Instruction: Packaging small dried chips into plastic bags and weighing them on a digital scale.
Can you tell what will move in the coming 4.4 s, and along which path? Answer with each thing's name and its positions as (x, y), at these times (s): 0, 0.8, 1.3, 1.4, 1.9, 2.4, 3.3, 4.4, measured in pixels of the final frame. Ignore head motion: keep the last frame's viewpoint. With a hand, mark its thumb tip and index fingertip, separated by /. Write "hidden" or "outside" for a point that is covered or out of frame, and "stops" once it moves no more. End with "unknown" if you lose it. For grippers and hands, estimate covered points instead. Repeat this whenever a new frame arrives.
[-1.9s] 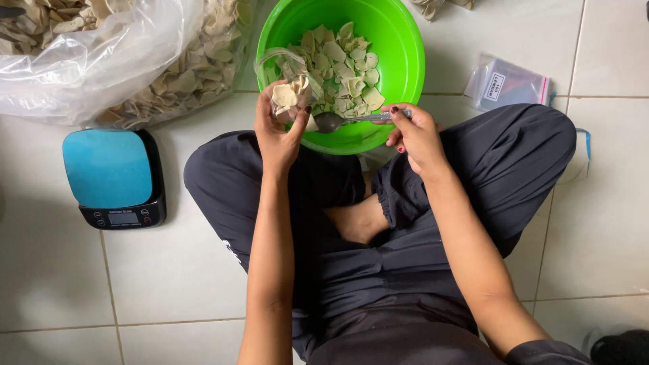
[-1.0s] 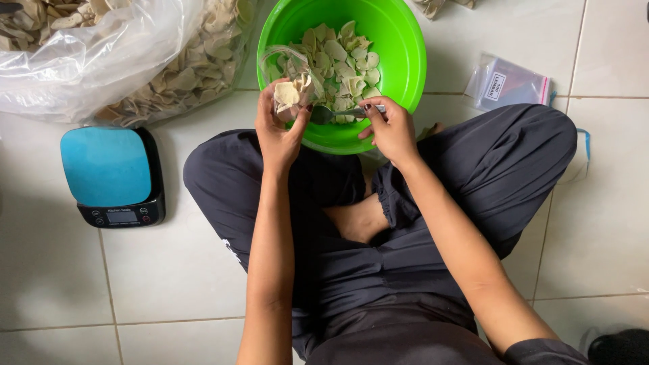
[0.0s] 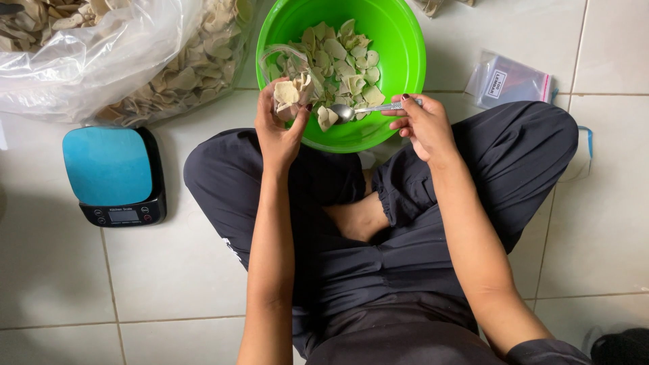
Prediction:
metal spoon: (370, 108) (375, 75) (409, 73) (406, 71) (392, 79) (386, 82) (345, 99) (343, 102)
small clear bag of chips: (289, 86) (308, 85) (158, 111) (108, 133) (95, 182) (78, 177) (69, 193) (82, 182)
left hand: (309, 105)/(285, 81) (316, 111)/(293, 76) (192, 127)/(156, 107) (144, 142)/(100, 128) (104, 195)/(81, 185) (99, 173)/(52, 162) (278, 131)/(274, 116) (62, 181)/(67, 182)
right hand: (407, 96)/(397, 98) (419, 93)/(414, 79) (462, 87)/(460, 78) (463, 82)/(456, 75) (439, 80)/(436, 72) (428, 82)/(425, 76) (370, 107)/(369, 99) (367, 107)/(363, 104)

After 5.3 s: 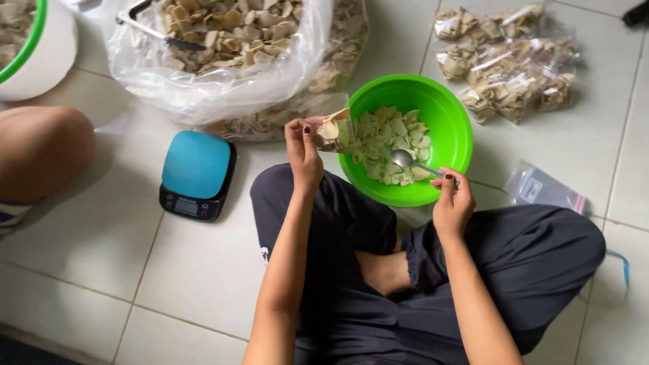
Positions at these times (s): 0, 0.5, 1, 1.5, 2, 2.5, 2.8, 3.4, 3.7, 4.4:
metal spoon: (424, 167) (499, 159) (495, 163) (467, 158) (456, 163) (450, 161) (458, 162) (455, 154) (461, 156) (447, 156)
small clear bag of chips: (333, 128) (419, 139) (425, 150) (419, 152) (415, 155) (410, 156) (408, 156) (409, 154) (409, 154) (403, 151)
left hand: (304, 127)/(310, 128) (382, 141)/(386, 140) (388, 154)/(392, 151) (388, 160)/(391, 156) (388, 161)/(393, 147) (384, 161)/(390, 145) stops
right hand: (449, 176)/(441, 170) (556, 181)/(534, 172) (539, 161)/(519, 167) (508, 160)/(489, 163) (509, 164)/(489, 166) (511, 164)/(488, 162) (509, 160)/(488, 165) (494, 142)/(476, 153) (508, 151)/(485, 158) (504, 152)/(477, 154)

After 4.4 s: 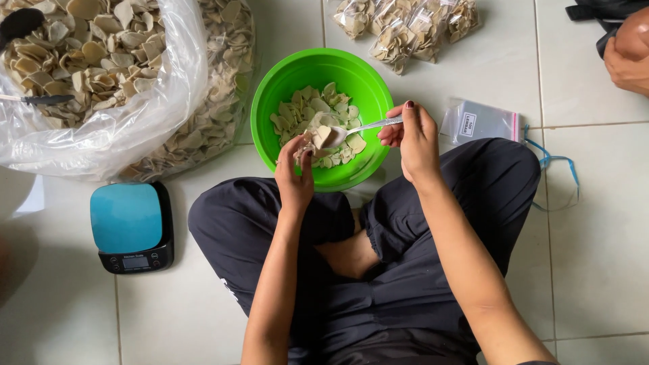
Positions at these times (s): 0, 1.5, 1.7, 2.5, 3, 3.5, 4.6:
metal spoon: (364, 127) (379, 137) (379, 138) (368, 143) (356, 153) stops
small clear bag of chips: (314, 140) (138, 200) (111, 235) (93, 261) stops
left hand: (309, 151)/(303, 136) (134, 203)/(133, 198) (98, 235)/(104, 229) (151, 196)/(140, 185) (220, 189)/(207, 175) (219, 189)/(206, 176) (125, 197)/(115, 188)
right hand: (412, 105)/(391, 115) (410, 132)/(401, 131) (410, 132)/(401, 131) (397, 138)/(390, 137) (380, 148)/(376, 147) (379, 148)/(376, 147) (379, 153)/(374, 151)

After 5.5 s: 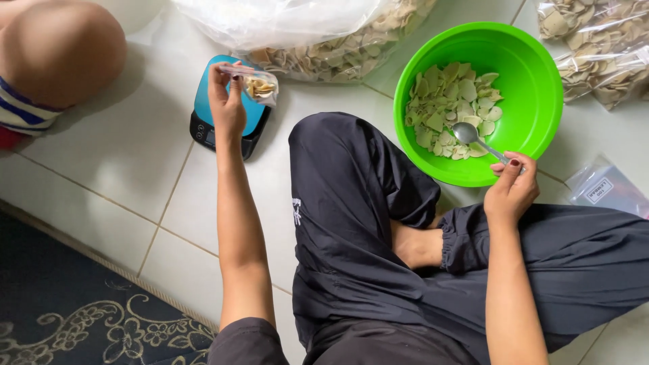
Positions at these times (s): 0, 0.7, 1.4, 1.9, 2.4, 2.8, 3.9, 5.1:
metal spoon: (488, 149) (567, 149) (563, 160) (535, 156) (534, 148) (532, 152) (532, 161) (527, 162)
small clear bag of chips: (257, 86) (469, 110) (485, 125) (478, 130) (472, 127) (478, 121) (372, 95) (241, 100)
left hand: (238, 75)/(236, 68) (427, 93)/(431, 97) (471, 143)/(472, 102) (466, 145)/(469, 117) (459, 144)/(465, 111) (459, 140)/(455, 103) (365, 109)/(350, 70) (235, 87)/(228, 80)
right hand: (516, 160)/(508, 157) (645, 195)/(609, 173) (631, 187)/(592, 181) (566, 166)/(545, 168) (586, 163)/(558, 161) (612, 177)/(579, 170) (570, 183)/(557, 174) (567, 179)/(556, 173)

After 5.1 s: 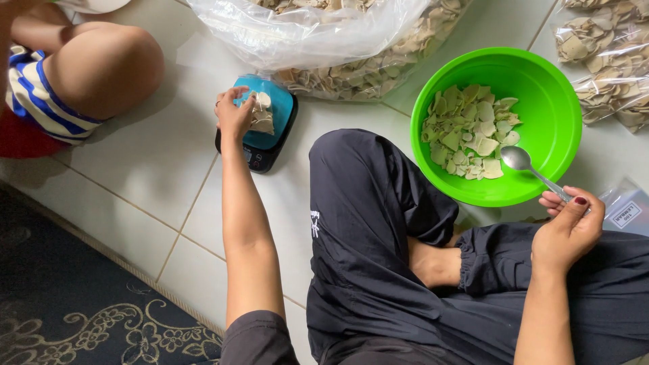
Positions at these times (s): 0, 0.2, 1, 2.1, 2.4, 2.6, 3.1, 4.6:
metal spoon: (540, 177) (535, 178) (502, 177) (506, 185) (513, 186) (518, 182) (525, 178) (516, 175)
small clear bag of chips: (260, 112) (258, 106) (257, 115) (284, 109) (389, 111) (492, 120) outside (621, 24)
left hand: (254, 99)/(248, 92) (270, 93)/(247, 75) (397, 140)/(397, 126) (251, 98)/(247, 102) (346, 97)/(342, 98) (446, 106)/(440, 108) (631, 17)/(631, 15) (597, 47)/(594, 26)
right hand: (581, 195)/(570, 190) (576, 195)/(566, 190) (530, 191)/(526, 187) (518, 193)/(520, 193) (521, 194)/(522, 194) (522, 189)/(521, 190) (530, 190)/(526, 186) (518, 189)/(518, 186)

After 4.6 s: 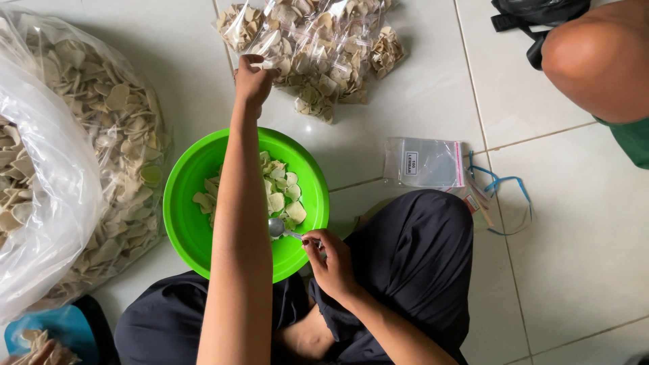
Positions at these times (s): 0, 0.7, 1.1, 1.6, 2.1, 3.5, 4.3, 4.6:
metal spoon: (293, 234) (293, 246) (278, 269) (267, 286) (260, 292) (248, 284) (232, 302) (245, 315)
small clear bag of chips: (268, 55) (272, 86) (272, 86) (272, 86) hidden hidden hidden hidden
small empty clear plastic bag: hidden hidden hidden hidden hidden (387, 183) (260, 316) (261, 315)
left hand: (274, 74)/(261, 59) (273, 279)/(255, 260) (284, 271)/(285, 263) (273, 286)/(275, 280) (270, 293)/(266, 285) (257, 285)/(258, 278) (268, 303)/(240, 296) (279, 303)/(238, 289)
right hand: (304, 244)/(303, 239) (291, 251)/(293, 251) (288, 321)/(280, 296) (480, 198)/(481, 190) (442, 170)/(456, 162) (404, 192)/(393, 185) (270, 351)/(247, 329) (250, 332)/(240, 332)

